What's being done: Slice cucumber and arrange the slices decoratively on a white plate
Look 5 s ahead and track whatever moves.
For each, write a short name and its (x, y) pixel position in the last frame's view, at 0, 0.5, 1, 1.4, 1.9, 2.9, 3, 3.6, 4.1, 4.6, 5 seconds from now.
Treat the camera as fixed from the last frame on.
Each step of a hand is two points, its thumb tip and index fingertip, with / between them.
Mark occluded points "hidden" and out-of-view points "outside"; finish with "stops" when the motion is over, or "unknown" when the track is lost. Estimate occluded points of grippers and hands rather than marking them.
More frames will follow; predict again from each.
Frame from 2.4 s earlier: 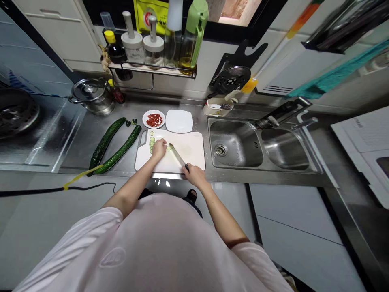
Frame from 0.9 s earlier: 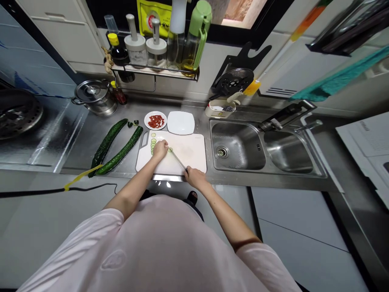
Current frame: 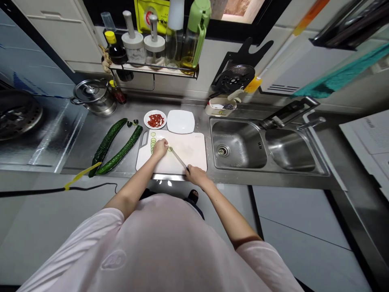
cleaver with black handle: (180, 160) (181, 161) (181, 161) (180, 160) (180, 159) (180, 160) (181, 161) (182, 162) (188, 156) stops
round cucumber slice: (171, 149) (171, 149) (170, 149) (170, 149) (170, 149) (170, 149) (171, 149) (171, 149) (172, 149) (158, 153) (153, 155)
left hand: (167, 146)/(167, 145) (168, 146)/(167, 144) (167, 146)/(167, 144) (167, 146)/(168, 145) (168, 146)/(167, 144) (167, 146)/(167, 145) (168, 146)/(167, 144) (167, 146)/(168, 145) (170, 149)/(170, 149) (159, 154)/(158, 152) (150, 155)/(151, 153)

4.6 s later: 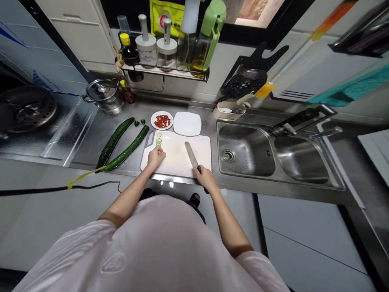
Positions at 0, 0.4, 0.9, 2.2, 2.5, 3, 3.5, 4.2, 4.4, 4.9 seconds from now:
cleaver with black handle: (193, 158) (192, 158) (192, 159) (191, 158) (191, 158) (190, 156) (186, 160) stops
round cucumber slice: (159, 135) (159, 135) (159, 135) (158, 134) (165, 137) (175, 149) stops
left hand: (163, 154)/(163, 152) (155, 155)/(156, 153) (161, 154)/(161, 152) (158, 134)/(159, 133) (164, 137)/(164, 136) (173, 148)/(175, 146) stops
right hand: (195, 168)/(197, 171) (194, 168)/(197, 171) (194, 168)/(197, 171) (194, 167)/(197, 171) (194, 167)/(196, 170) (193, 167)/(196, 170) (190, 171)/(194, 173) (189, 173)/(192, 174) stops

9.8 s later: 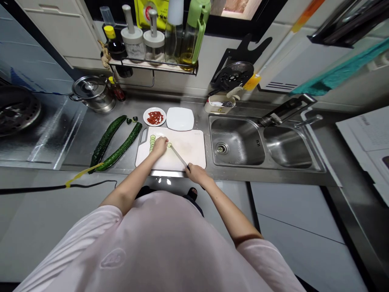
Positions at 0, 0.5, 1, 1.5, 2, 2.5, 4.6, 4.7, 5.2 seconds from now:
cleaver with black handle: (180, 158) (181, 161) (185, 155) (186, 153) (196, 150) (200, 148) stops
white square plate: (180, 118) (180, 118) (180, 118) (180, 118) (180, 118) (180, 118) (180, 127) (179, 131) (175, 145)
round cucumber slice: (170, 145) (170, 145) (171, 145) (155, 153) (151, 153) (152, 153) hidden hidden (153, 150)
left hand: (165, 143)/(168, 142) (168, 145)/(170, 143) (170, 144)/(170, 143) (156, 154)/(155, 153) (150, 153)/(150, 152) (150, 152)/(150, 151) (167, 136)/(164, 136) (166, 140)/(163, 141) (162, 156)/(158, 156)
right hand: (186, 169)/(188, 169) (188, 172)/(190, 173) (187, 166)/(189, 169) (187, 164)/(189, 168) (196, 158)/(196, 163) (200, 155)/(203, 155) (193, 134)/(197, 135) (191, 139)/(196, 140) (187, 155)/(191, 155)

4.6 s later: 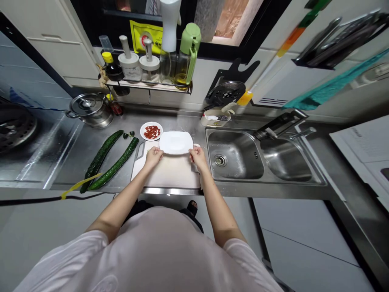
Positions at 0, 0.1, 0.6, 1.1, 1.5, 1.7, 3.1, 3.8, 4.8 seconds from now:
white square plate: (176, 143) (175, 147) (171, 162) stops
round cucumber slice: hidden hidden (148, 167) (148, 167) (148, 167) (148, 167) (148, 170) (153, 168) (164, 168)
left hand: (163, 151)/(160, 151) (162, 156)/(159, 157) (158, 172)/(154, 172) (159, 174)/(154, 173) (158, 174)/(154, 174) (158, 174)/(155, 173) (145, 171)/(146, 170) (153, 168)/(150, 168) (161, 163)/(165, 174)
right hand: (189, 149)/(194, 150) (188, 155)/(193, 155) (184, 171)/(188, 171) (182, 173)/(187, 172) (182, 174)/(187, 173) (182, 174)/(186, 173) (183, 172)/(185, 168) (185, 168)/(187, 161) (167, 166)/(165, 167)

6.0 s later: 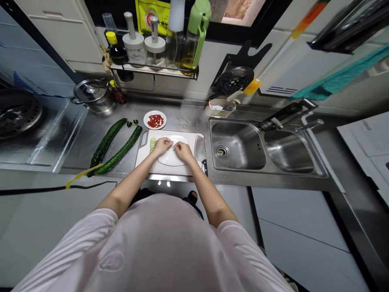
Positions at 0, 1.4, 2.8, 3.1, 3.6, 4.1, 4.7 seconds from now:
left hand: (173, 143)/(171, 144) (172, 138)/(172, 136) stops

